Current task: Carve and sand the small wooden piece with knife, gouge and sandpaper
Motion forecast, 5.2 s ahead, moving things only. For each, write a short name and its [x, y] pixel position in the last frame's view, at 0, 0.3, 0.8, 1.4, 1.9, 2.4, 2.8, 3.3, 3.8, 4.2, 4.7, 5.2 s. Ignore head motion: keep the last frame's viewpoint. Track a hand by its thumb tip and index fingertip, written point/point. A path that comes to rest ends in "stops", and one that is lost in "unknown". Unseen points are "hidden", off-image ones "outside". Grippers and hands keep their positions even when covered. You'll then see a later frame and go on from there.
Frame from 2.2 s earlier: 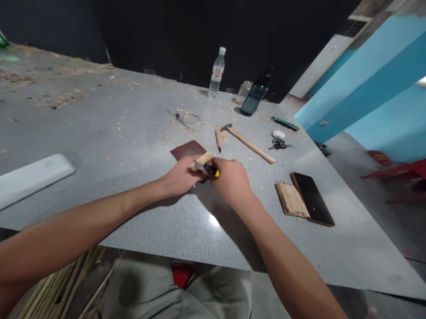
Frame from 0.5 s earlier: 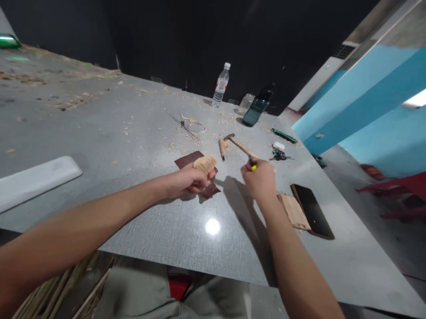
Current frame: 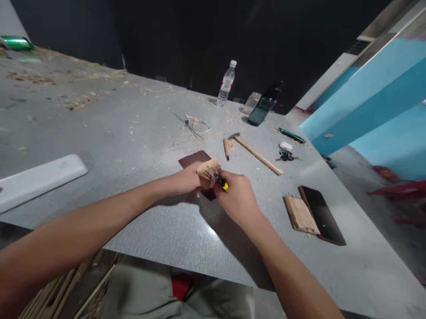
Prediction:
small light wooden block: [208, 168] [211, 172] [210, 171] [202, 159] [208, 169] [212, 164] [212, 162] [201, 157] [208, 165] [209, 166] [215, 168] [207, 165]
yellow and black utility knife: [222, 183] [217, 186] [219, 184] [250, 169] [215, 186] [223, 180] [224, 177] [225, 177] [218, 183] [219, 184] [227, 175] [227, 178]
left hand: [212, 188]/[213, 181] [212, 186]/[210, 182] [209, 183]/[209, 176] [208, 177]/[208, 169] [207, 176]/[205, 170] [216, 181]/[208, 167] [211, 174]/[207, 165] [200, 166]/[197, 161] [206, 176]/[206, 164] [208, 178]/[204, 167] [215, 182]/[215, 179] [208, 179]/[212, 174]
right hand: [218, 184]/[212, 184] [212, 189]/[208, 188] [213, 187]/[211, 188] [244, 173]/[239, 173] [208, 188]/[208, 191] [226, 184]/[222, 178] [230, 180]/[225, 176] [223, 181]/[219, 181] [211, 185]/[209, 184] [215, 185]/[212, 184] [231, 179]/[228, 174] [226, 182]/[221, 179]

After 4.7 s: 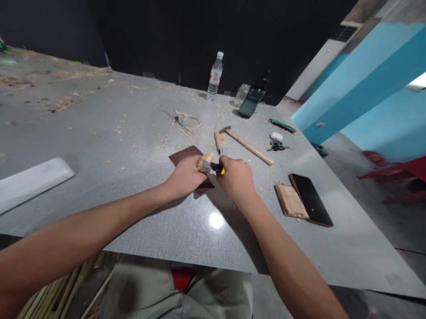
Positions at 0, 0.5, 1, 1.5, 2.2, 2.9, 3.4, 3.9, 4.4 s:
small light wooden block: [205, 161] [197, 159] [201, 164] [204, 165] [198, 160] [194, 158] [194, 153] [201, 168] [198, 164]
yellow and black utility knife: [218, 168] [218, 171] [214, 174] [215, 173] [210, 176] [238, 159] [210, 178] stops
left hand: [206, 176]/[206, 173] [199, 173]/[202, 168] [204, 176]/[201, 171] [201, 176]/[199, 172] [202, 174]/[205, 167] [201, 171]/[198, 167] [201, 173]/[203, 164] [204, 183]/[205, 179] [205, 180]/[201, 176]
right hand: [223, 171]/[220, 167] [217, 174]/[213, 173] [214, 177]/[210, 175] [216, 175]/[213, 171] [208, 178]/[204, 178] [242, 165]/[238, 161] [204, 182]/[198, 178] [208, 183]/[201, 179] [206, 183]/[203, 183]

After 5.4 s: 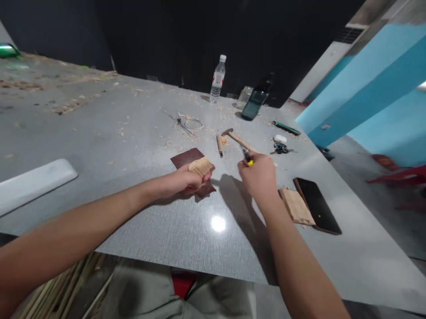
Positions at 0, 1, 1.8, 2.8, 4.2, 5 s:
small light wooden block: [201, 166] [192, 155] [191, 158] [195, 164] [194, 158] [175, 141]
yellow and black utility knife: [248, 159] [216, 159] [224, 183] [202, 177] [197, 174] [242, 149]
left hand: [202, 190]/[204, 179] [193, 175]/[200, 168] [197, 180]/[200, 174] [205, 176]/[197, 174] [191, 168]/[190, 159] [183, 151]/[178, 149]
right hand: [245, 163]/[242, 162] [215, 159]/[217, 178] [225, 149]/[221, 170] [201, 170]/[206, 193] [194, 173]/[196, 185] [240, 148]/[240, 164]

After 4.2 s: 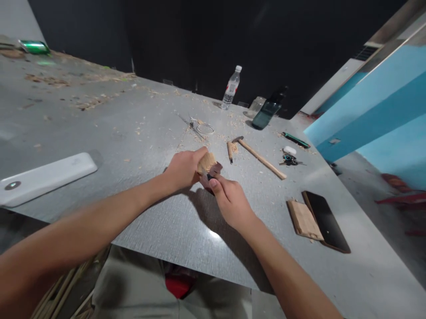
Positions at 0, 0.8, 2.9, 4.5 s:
small light wooden block: [207, 163] [192, 145] hidden hidden
yellow and black utility knife: [211, 179] [256, 159] [212, 179] [221, 175]
left hand: [203, 172]/[203, 164] [199, 156]/[195, 153] unknown
right hand: [210, 178]/[208, 189] [254, 158]/[252, 173] [210, 178]/[207, 189] [214, 175]/[218, 180]

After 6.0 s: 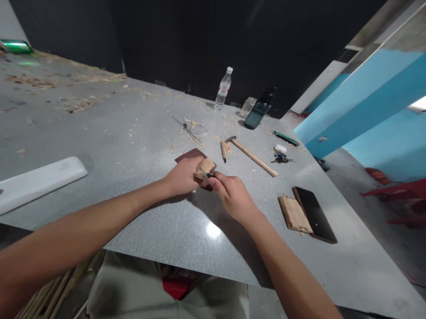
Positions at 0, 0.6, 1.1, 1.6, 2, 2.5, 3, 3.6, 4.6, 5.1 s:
yellow and black utility knife: [210, 177] [215, 170] [207, 177] [231, 157] [219, 167] [209, 177] [207, 180] [217, 176] [205, 178] [214, 177]
left hand: [210, 180]/[205, 174] [214, 178]/[206, 175] [208, 176]/[203, 172] [210, 185]/[207, 178] [209, 185]/[206, 180] [206, 176]/[199, 166] [210, 177]/[200, 165] [220, 181]/[211, 169] unknown
right hand: [207, 176]/[209, 189] [212, 171]/[214, 178] [205, 176]/[206, 187] [232, 157]/[233, 166] [218, 167]/[219, 182] [204, 181]/[206, 192] [204, 182]/[206, 192] [212, 177]/[216, 183] [202, 179]/[199, 188] [206, 178]/[211, 186]

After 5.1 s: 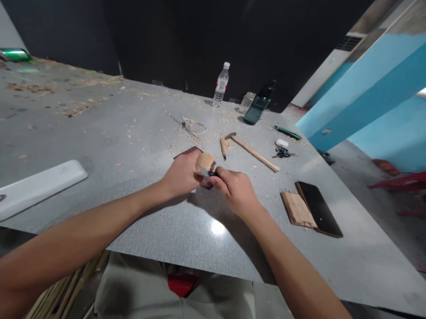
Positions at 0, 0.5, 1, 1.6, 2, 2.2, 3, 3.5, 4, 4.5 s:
small light wooden block: [204, 164] [201, 164] [202, 163] [205, 167] [203, 165] [203, 165] [197, 154] [201, 163] [202, 167] [205, 163]
yellow and black utility knife: [213, 175] [215, 165] [205, 176] [245, 150] [204, 175] [204, 175] [233, 156] [213, 170] [208, 176] [219, 174]
left hand: [210, 177]/[206, 166] [207, 175]/[205, 173] [207, 173]/[203, 167] [207, 180]/[206, 178] [207, 177]/[203, 175] [207, 175]/[203, 171] [198, 179]/[201, 167] [205, 183]/[205, 174] [210, 180]/[203, 174] [218, 183]/[209, 175]
right hand: [205, 175]/[211, 183] [216, 164]/[218, 177] [201, 176]/[204, 187] [237, 150]/[237, 165] [201, 174]/[205, 190] [202, 174]/[204, 189] [238, 154]/[239, 171] [209, 170]/[209, 186] [205, 176]/[207, 190] [212, 174]/[214, 178]

